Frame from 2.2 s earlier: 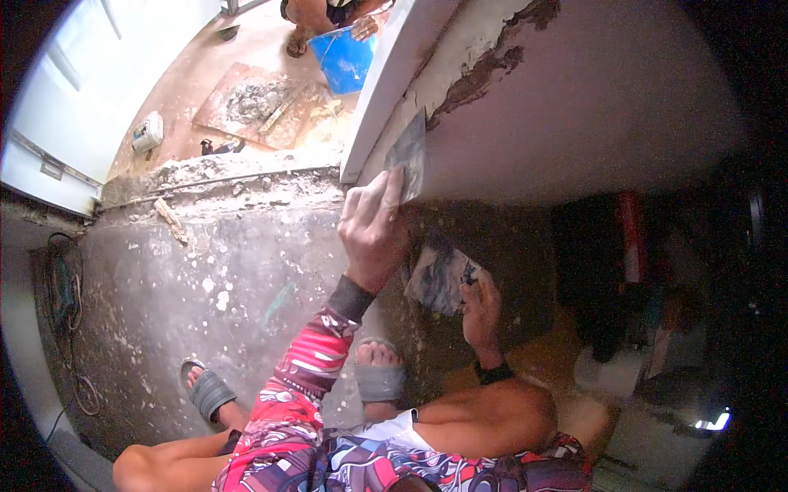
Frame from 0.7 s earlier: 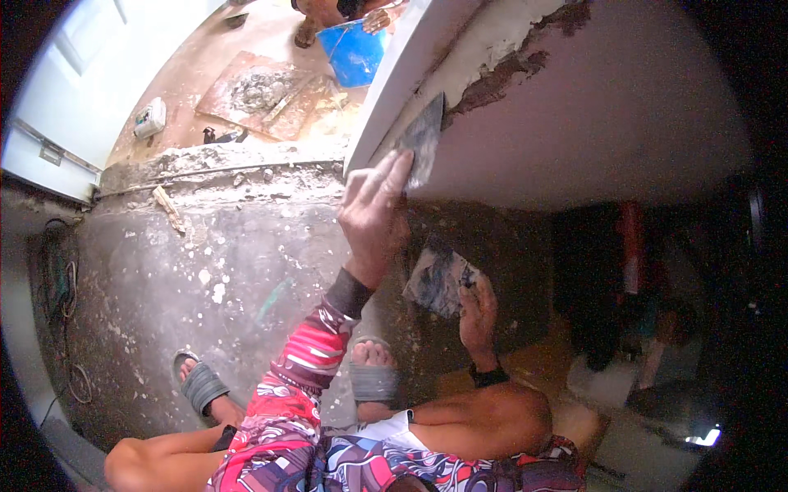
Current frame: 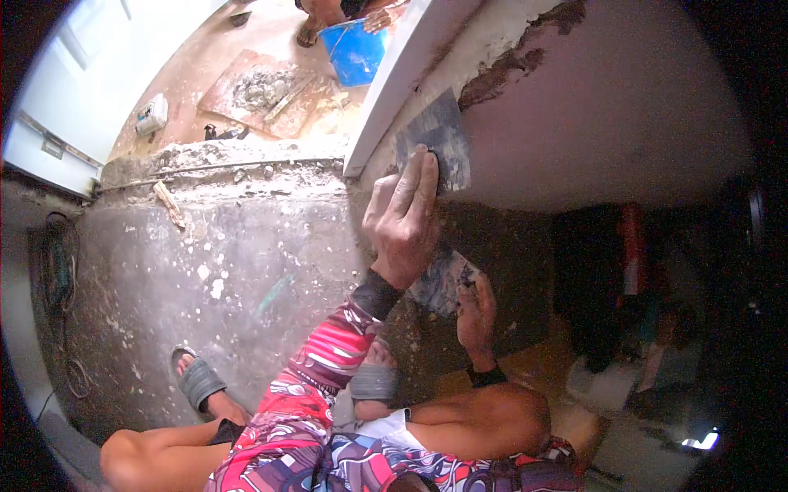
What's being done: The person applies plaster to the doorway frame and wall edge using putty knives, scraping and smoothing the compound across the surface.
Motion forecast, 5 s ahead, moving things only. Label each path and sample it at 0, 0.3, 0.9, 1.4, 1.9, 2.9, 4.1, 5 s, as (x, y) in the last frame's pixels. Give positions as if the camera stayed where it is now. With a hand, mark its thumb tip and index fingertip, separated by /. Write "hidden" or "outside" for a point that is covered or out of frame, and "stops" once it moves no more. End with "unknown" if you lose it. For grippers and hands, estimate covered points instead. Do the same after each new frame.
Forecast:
small rectangular metal putty blade: (435, 148) (431, 169) (407, 132) (425, 150) (393, 184) (345, 207) (476, 111) (246, 215)
wide plaster-smeared metal putty blade: (442, 279) (440, 280) (441, 277) (438, 280) (440, 283) (425, 280) (405, 280) (408, 278)
left hand: (424, 196)/(430, 158) (424, 211)/(434, 179) (367, 139)/(357, 107) (393, 155)/(411, 131) (373, 195)/(382, 172) (322, 213)/(333, 204) (435, 105)/(440, 103) outside
right hand: (461, 288)/(466, 275) (460, 284)/(463, 271) (464, 287)/(465, 275) (461, 289)/(462, 283) (463, 291)/(463, 285) (447, 285)/(456, 270) (425, 289)/(433, 276) (430, 285)/(433, 271)

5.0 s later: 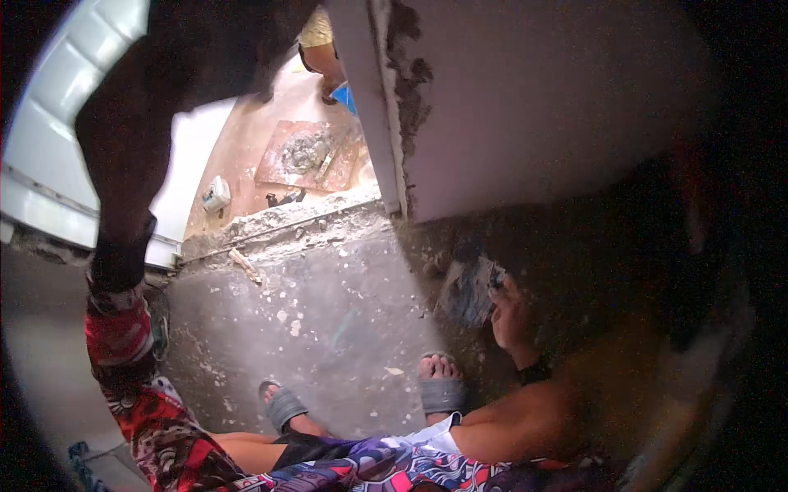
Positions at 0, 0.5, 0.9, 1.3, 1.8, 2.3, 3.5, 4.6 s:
small rectangular metal putty blade: (271, 263) (251, 297) (207, 306) (192, 285) (194, 286) (394, 251) (385, 189) (139, 317)
wide plaster-smeared metal putty blade: (469, 290) (401, 301) (362, 325) (331, 339) (321, 344) (504, 371) (565, 395) (235, 248)
left hand: (198, 99)/(210, 90) (236, 293)/(234, 292) (193, 310)/(189, 307) (181, 297)/(174, 300) (194, 287)/(198, 290) (394, 251)/(398, 254) (411, 194)/(406, 207) (145, 317)/(125, 298)
right hand: (491, 293)/(496, 277) (423, 280)/(408, 267) (383, 323)/(382, 295) (345, 351)/(350, 328) (333, 349)/(340, 319) (541, 437)/(581, 380) (602, 442)/(619, 392) (250, 305)/(246, 287)

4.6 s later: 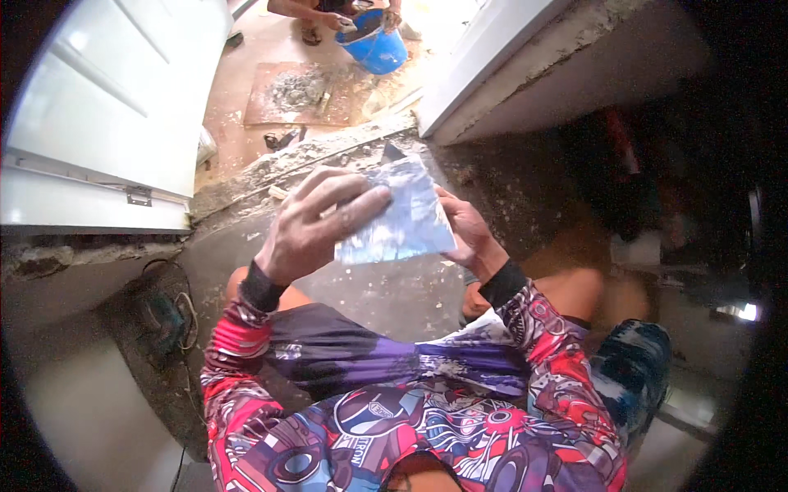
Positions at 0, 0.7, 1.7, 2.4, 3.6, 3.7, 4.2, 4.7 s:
small rectangular metal putty blade: (394, 215) (338, 208) hidden (418, 217) (551, 38) (552, 37) (568, 41) (552, 43)
wide plaster-smeared metal putty blade: (404, 155) (409, 218) (442, 198) (483, 171) (551, 192) stops
left hand: (365, 224)/(391, 194) (317, 222)/(325, 200) (377, 238)/(389, 215) (407, 229)/(415, 219) (534, 71)/(551, 40) (536, 69)/(553, 39) (549, 71)/(565, 44) (534, 71)/(547, 44)
right hand: (429, 198)/(417, 186) (443, 222)/(438, 204) (470, 203)/(467, 181) (506, 193)/(504, 180) (570, 198)/(579, 184) stops

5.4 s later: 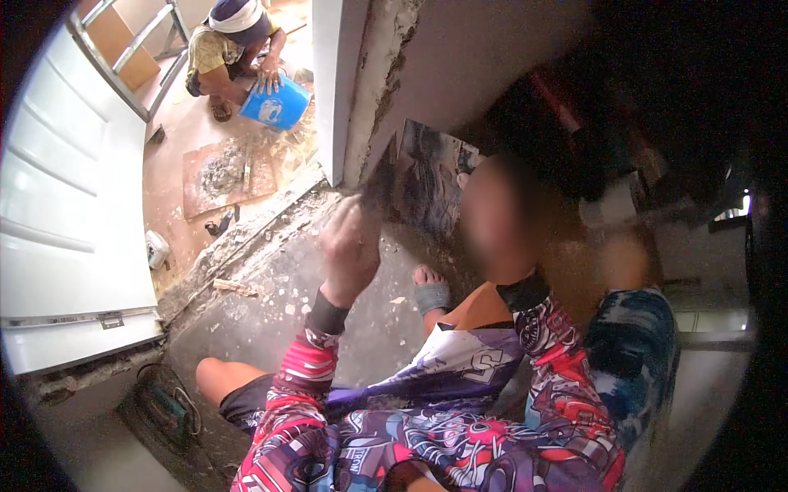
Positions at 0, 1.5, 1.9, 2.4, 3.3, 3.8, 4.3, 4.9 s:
small rectangular metal putty blade: (379, 182) (357, 91) (375, 102) (371, 88) (289, 274) (211, 283) hidden hidden
wide plaster-smeared metal putty blade: (435, 178) (447, 191) (446, 191) (450, 191) (444, 206) (223, 276) (120, 343) (122, 308)
left hand: (372, 215)/(373, 197) (355, 127)/(351, 95) (372, 136)/(371, 104) (371, 125)/(364, 90) (281, 281)/(284, 274) (199, 284)/(202, 280) (183, 328)/(183, 320) (193, 300)/(195, 295)
right hand: (462, 176)/(458, 160) (467, 189)/(466, 178) (468, 189)/(464, 181) (468, 190)/(467, 179) (456, 198)/(451, 187) (231, 259)/(232, 241) (126, 330)/(122, 318) (129, 284)/(131, 283)

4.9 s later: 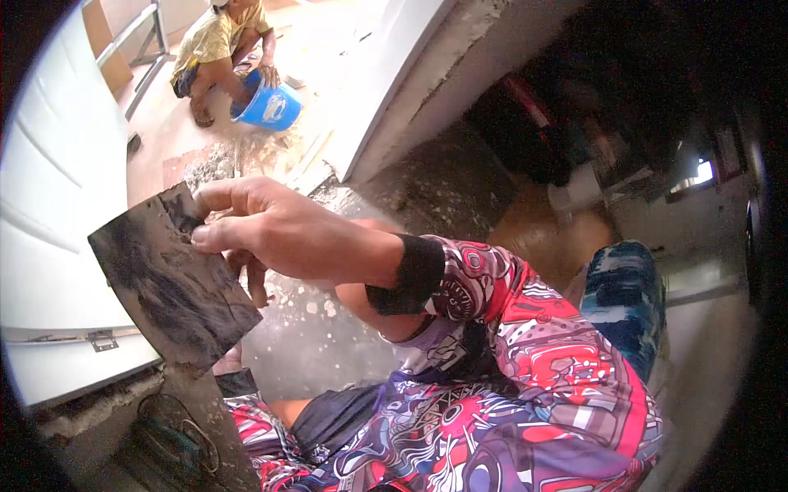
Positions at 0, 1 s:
wide plaster-smeared metal putty blade: (175, 280) (215, 164)
left hand: (201, 307)/(203, 300) (233, 312)/(226, 300)
right hand: (197, 241)/(187, 246) (270, 251)/(288, 233)

